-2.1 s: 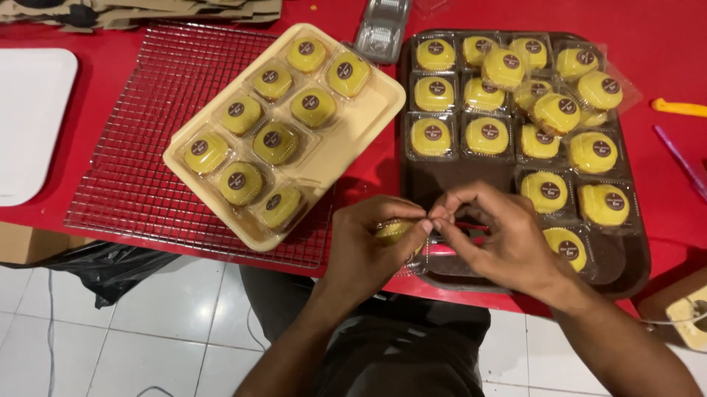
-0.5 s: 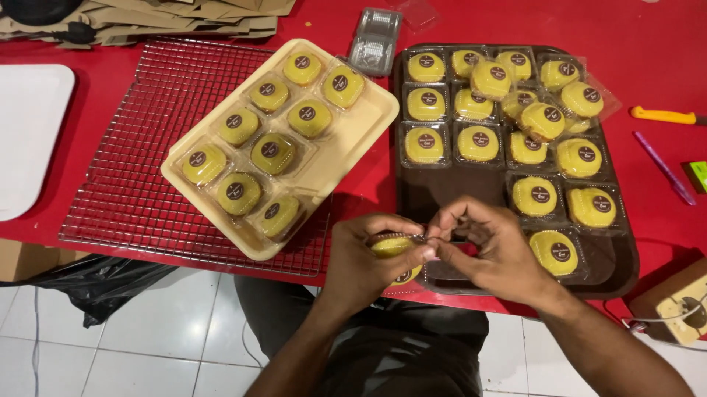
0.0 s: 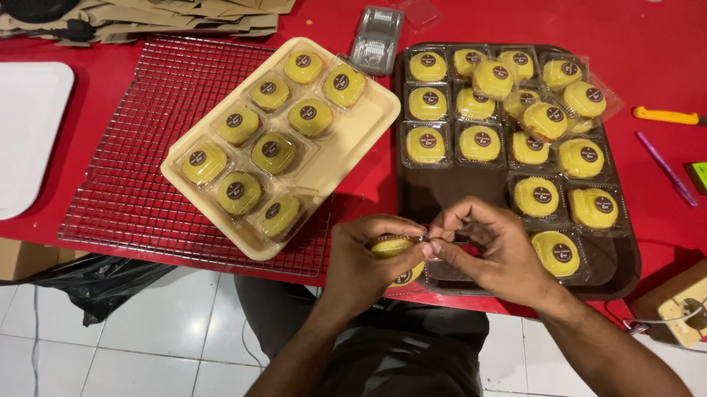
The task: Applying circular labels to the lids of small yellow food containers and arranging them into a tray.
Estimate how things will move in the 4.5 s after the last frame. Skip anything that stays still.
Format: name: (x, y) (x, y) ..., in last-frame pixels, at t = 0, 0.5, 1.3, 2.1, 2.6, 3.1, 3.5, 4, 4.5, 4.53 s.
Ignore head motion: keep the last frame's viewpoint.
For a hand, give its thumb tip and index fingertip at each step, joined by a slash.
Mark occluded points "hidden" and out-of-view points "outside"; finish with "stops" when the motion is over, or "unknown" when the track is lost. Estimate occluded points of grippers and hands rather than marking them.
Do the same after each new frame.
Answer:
yellow cake in clear labeled container: (398, 258) (392, 252) (388, 258) (387, 266) (391, 246) (395, 240) (402, 233) stops
small red stapler: (455, 251) (446, 248) (460, 242) (454, 266) (458, 235) (466, 219) (468, 225) (465, 229) (461, 234) (461, 234)
left hand: (433, 250)/(425, 234) (425, 245)/(417, 228) (420, 252)/(412, 233) (418, 261)/(414, 245) (422, 239)/(418, 222) (426, 236)/(419, 222) (436, 239)/(431, 223) (437, 244)/(433, 227) stops
right hand: (430, 249)/(440, 235) (449, 286)/(443, 235) (480, 269)/(431, 244) (452, 282)/(418, 252) (445, 262)/(422, 235) (452, 249)/(434, 235) (439, 260)/(439, 235) (440, 258)/(440, 240) (439, 262)/(431, 241) (439, 262)/(430, 241)

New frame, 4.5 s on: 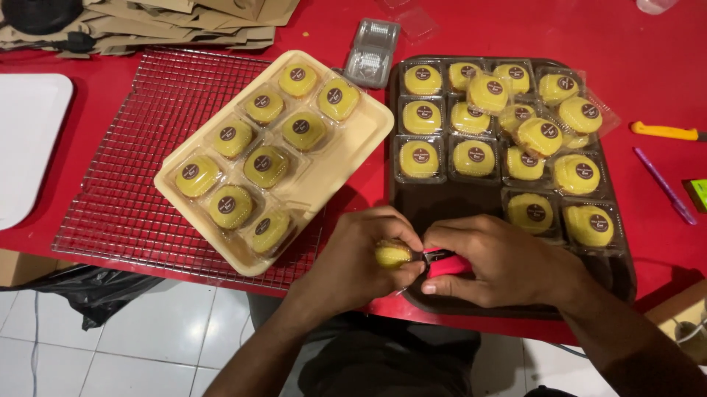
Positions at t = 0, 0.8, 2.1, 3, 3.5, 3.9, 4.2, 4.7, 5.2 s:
yellow cake in clear labeled container: (392, 256) (388, 254) (384, 253) (384, 253) (379, 251) (378, 250) (383, 247) (379, 226) (364, 220)
small red stapler: (445, 261) (442, 260) (440, 259) (438, 262) (454, 256) (461, 251) (463, 245) (460, 243) (449, 275)
left hand: (420, 268)/(419, 250) (415, 267)/(417, 250) (413, 267)/(411, 250) (409, 269)/(411, 253) (414, 264)/(403, 251) (400, 230)/(387, 210) (407, 238)/(385, 200) (412, 246)/(375, 210) (398, 236)/(365, 205)
right hand: (427, 283)/(420, 261) (428, 284)/(418, 255) (427, 285)/(413, 255) (420, 286)/(413, 262) (435, 284)/(423, 244) (420, 271)/(424, 249) (413, 258)/(425, 238) (418, 248)/(423, 227) (451, 264)/(416, 242)

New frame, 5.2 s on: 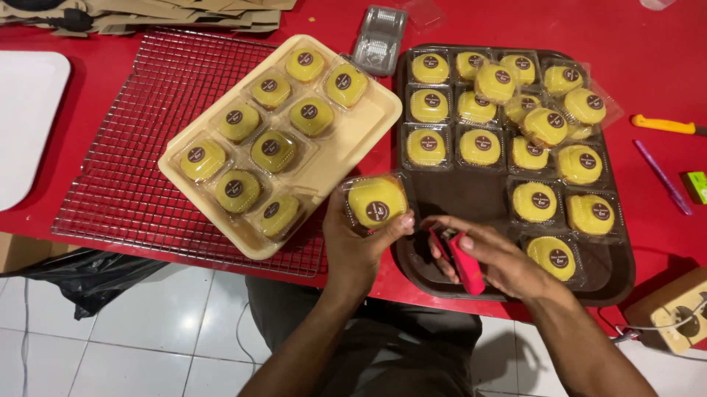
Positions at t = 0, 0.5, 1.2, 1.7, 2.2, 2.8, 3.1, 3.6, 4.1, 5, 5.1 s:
yellow cake in clear labeled container: (377, 202) (374, 202) (380, 204) (383, 204) (376, 199) (377, 196) (381, 198) (408, 225) (370, 171) (322, 166) (322, 166)
small red stapler: (460, 258) (437, 245) (429, 238) (430, 236) (441, 233) (443, 239) (453, 238) stops
left hand: (411, 218)/(377, 188) (405, 216)/(367, 185) (418, 223)/(373, 185) (422, 222)/(378, 184) (411, 217)/(370, 181) (412, 216)/(383, 186) (406, 213)/(387, 191) (421, 258)/(412, 182) (355, 249)/(296, 199) (403, 260)/(395, 244) (408, 253)/(404, 242)
right hand: (463, 246)/(425, 227) (439, 250)/(411, 230) (411, 245)/(411, 233) (411, 245)/(411, 231) (436, 245)/(417, 224) (428, 257)/(433, 209) (431, 257)/(433, 212) (422, 227)/(419, 195) (389, 160)/(382, 156) (408, 210)/(402, 191) (428, 231)/(423, 195)

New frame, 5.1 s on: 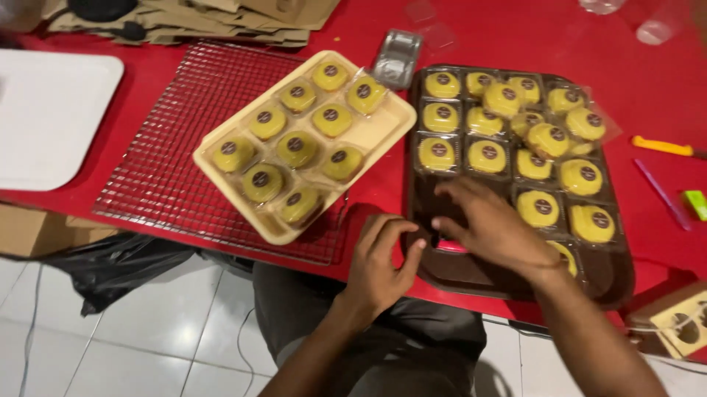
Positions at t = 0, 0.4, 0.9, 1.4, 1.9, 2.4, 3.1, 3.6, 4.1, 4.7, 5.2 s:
yellow cake in clear labeled container: (437, 154) (437, 154) (440, 151) (441, 168) (449, 168) (458, 171) (461, 172) (463, 171) (469, 171) (475, 168) (480, 163)
left hand: (420, 238)/(417, 228) (426, 239)/(421, 228) (435, 182)/(439, 146) (439, 188)/(437, 146) (450, 185)/(452, 148) (452, 185)/(451, 146) (468, 183)/(442, 135) (465, 182)/(437, 142) (449, 158)/(451, 148) (452, 163)/(454, 162) (466, 168)/(467, 175)
right hand: (438, 225)/(434, 192) (450, 252)/(451, 205) (457, 256)/(455, 213) (479, 217)/(474, 178) (481, 198)/(494, 159) (502, 183)/(501, 162) (495, 192)/(495, 167) (492, 180)/(496, 178) (500, 175)/(500, 178) (509, 177)/(506, 187) (514, 178)/(507, 191)

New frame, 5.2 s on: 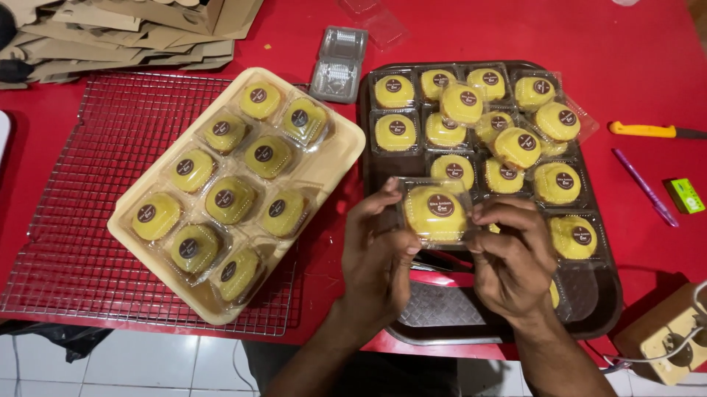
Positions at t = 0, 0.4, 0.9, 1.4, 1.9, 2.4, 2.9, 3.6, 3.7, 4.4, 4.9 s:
yellow cake in clear labeled container: (435, 212) (437, 222) (439, 222) (443, 222) (447, 222) (445, 228) (441, 238) (417, 237) (414, 238) (406, 258) (386, 262)
left hand: (411, 241)/(415, 248) (396, 236)/(416, 254) (436, 243)/(438, 247) (433, 248)/(442, 260) (423, 262)/(437, 253) (427, 267)/(423, 259) (410, 279)/(405, 273) (384, 278)/(416, 191) (384, 278)/(412, 198) (353, 260)/(403, 206) (344, 229)/(407, 229)
right hand: (475, 230)/(470, 245) (476, 236)/(476, 245) (475, 240)/(473, 252) (470, 247)/(467, 257) (464, 253)/(481, 254) (465, 261)/(487, 260) (470, 266)/(489, 262) (490, 241)/(489, 248) (490, 233)/(490, 225) (461, 261)/(469, 227) (432, 274)/(437, 244)

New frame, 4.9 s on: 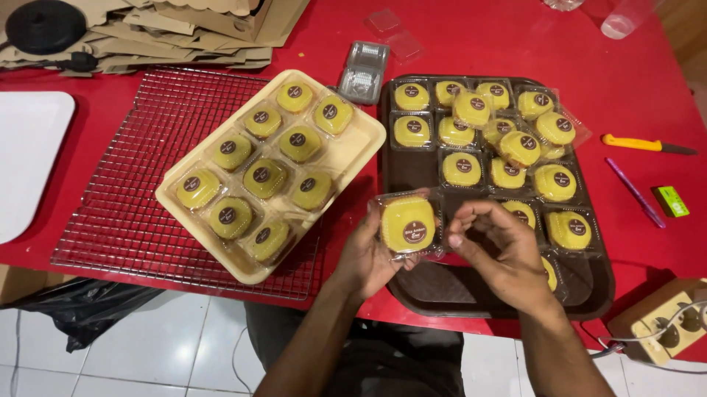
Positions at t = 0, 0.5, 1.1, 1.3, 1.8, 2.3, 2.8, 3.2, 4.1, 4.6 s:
yellow cake in clear labeled container: (409, 225) (407, 224) (404, 223) (400, 221) (402, 216) (408, 213) (424, 230) (419, 230) (421, 242) (419, 240)
left hand: (375, 193)/(427, 200) (377, 202)/(425, 197) (373, 205)/(414, 200) (367, 202)/(408, 203) (367, 207)/(404, 192) (389, 234)/(387, 193) (427, 262)/(402, 200) (421, 250)/(410, 205) (436, 280)/(410, 218) (424, 282)/(397, 209)
right hand: (448, 241)/(453, 215) (437, 259)/(451, 238) (412, 276)/(431, 241) (409, 281)/(421, 250) (414, 264)/(427, 263) (437, 256)/(442, 262) (462, 262)/(467, 288) (442, 250)/(474, 247) (427, 259)/(436, 243) (427, 253)/(438, 238)

